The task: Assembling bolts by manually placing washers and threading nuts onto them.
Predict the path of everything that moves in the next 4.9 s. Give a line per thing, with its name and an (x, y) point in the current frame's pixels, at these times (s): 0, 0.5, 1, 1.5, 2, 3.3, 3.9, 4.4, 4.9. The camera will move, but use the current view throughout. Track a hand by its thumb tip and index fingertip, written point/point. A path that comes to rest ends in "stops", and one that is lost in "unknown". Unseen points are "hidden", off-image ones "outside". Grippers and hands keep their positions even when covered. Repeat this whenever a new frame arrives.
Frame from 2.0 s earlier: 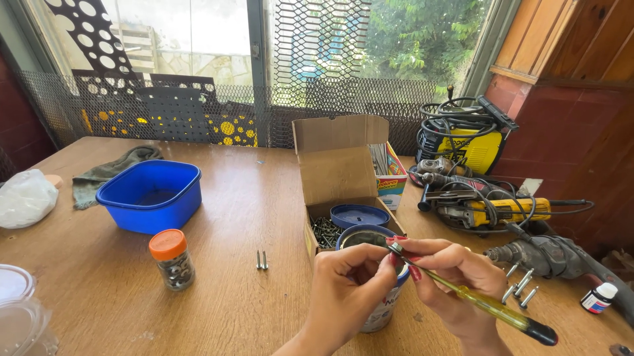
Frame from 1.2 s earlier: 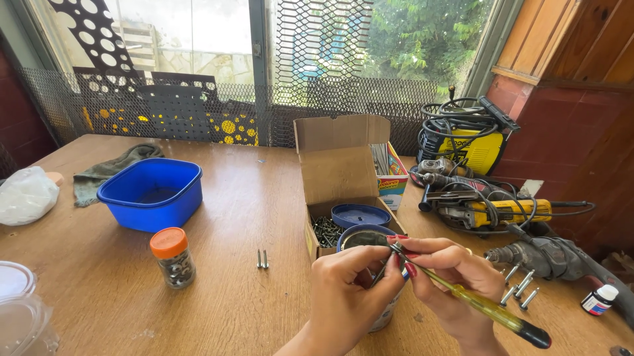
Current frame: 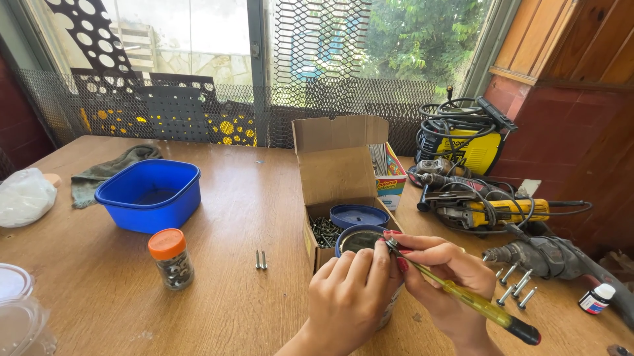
hex-head screw with washer: (390, 247) (384, 255) (393, 250) (387, 245) (387, 245) (381, 263) (381, 263) (380, 265) (395, 251)
left hand: (399, 258)/(383, 242) (391, 259)/(388, 262) (392, 247)/(402, 266) (386, 245)/(392, 263) (390, 249)/(393, 264) (394, 256)/(388, 259) (393, 257)/(388, 261) (393, 256)/(387, 261) (402, 264)/(385, 246)

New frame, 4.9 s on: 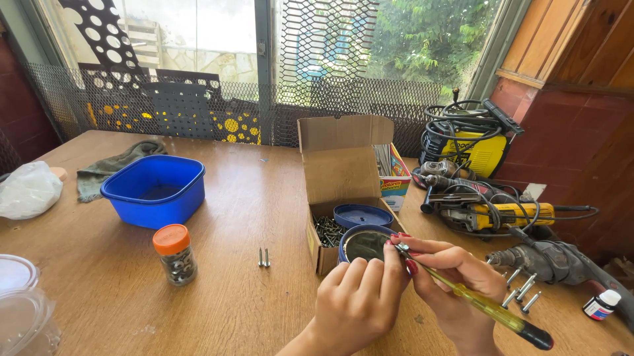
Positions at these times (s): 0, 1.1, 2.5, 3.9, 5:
yellow-handled screwdriver: (484, 304) (484, 304) (496, 287) (436, 278) (478, 245)
hex-head screw with washer: (400, 250) (390, 265) (397, 235) (389, 228) hidden
left hand: (407, 264)/(390, 245) (404, 259)/(398, 263) (396, 245)/(399, 236) (387, 236)/(378, 209) (389, 246)/(386, 224)
right hand: (413, 268)/(414, 266) (413, 268)/(417, 268) (440, 241)/(422, 228) (400, 241)/(403, 225) (476, 237)/(474, 232)

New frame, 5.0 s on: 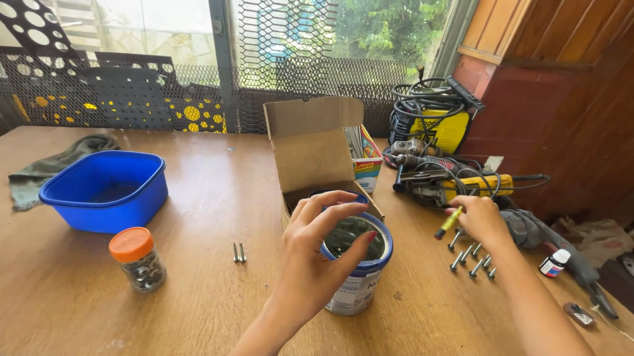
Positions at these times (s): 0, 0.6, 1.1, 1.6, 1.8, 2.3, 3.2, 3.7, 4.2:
yellow-handled screwdriver: (451, 221) (451, 231) (450, 197) (412, 210) (396, 227) (474, 224) (475, 273) (477, 282) (476, 283)
hex-head screw with washer: hidden hidden hidden (367, 200) (350, 208) (353, 222) (374, 238) stops
left hand: (371, 233)/(367, 212) (374, 238)/(369, 214) (376, 239)/(372, 213) (370, 224)/(366, 205) (354, 216)/(357, 200) (357, 214)/(372, 214) (376, 243)/(379, 263) (376, 245)/(366, 268) (375, 247)/(362, 268)
right hand: (448, 213)/(446, 209) (466, 228)/(453, 225) (458, 196)/(451, 187) (395, 195)/(397, 182) (372, 215)/(372, 201) (428, 201)/(390, 197) (405, 253)/(409, 248) (405, 263)/(410, 259) (403, 264)/(407, 258)

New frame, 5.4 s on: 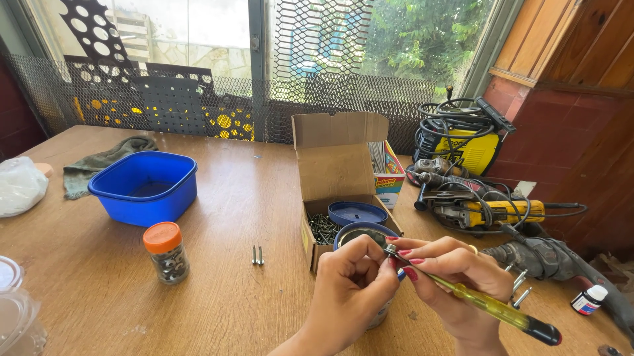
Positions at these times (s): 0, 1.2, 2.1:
hex-head screw with washer: (388, 255) (385, 268) (391, 260)
left hand: (395, 264)/(377, 283) (401, 267)/(375, 279) (391, 261)/(393, 281)

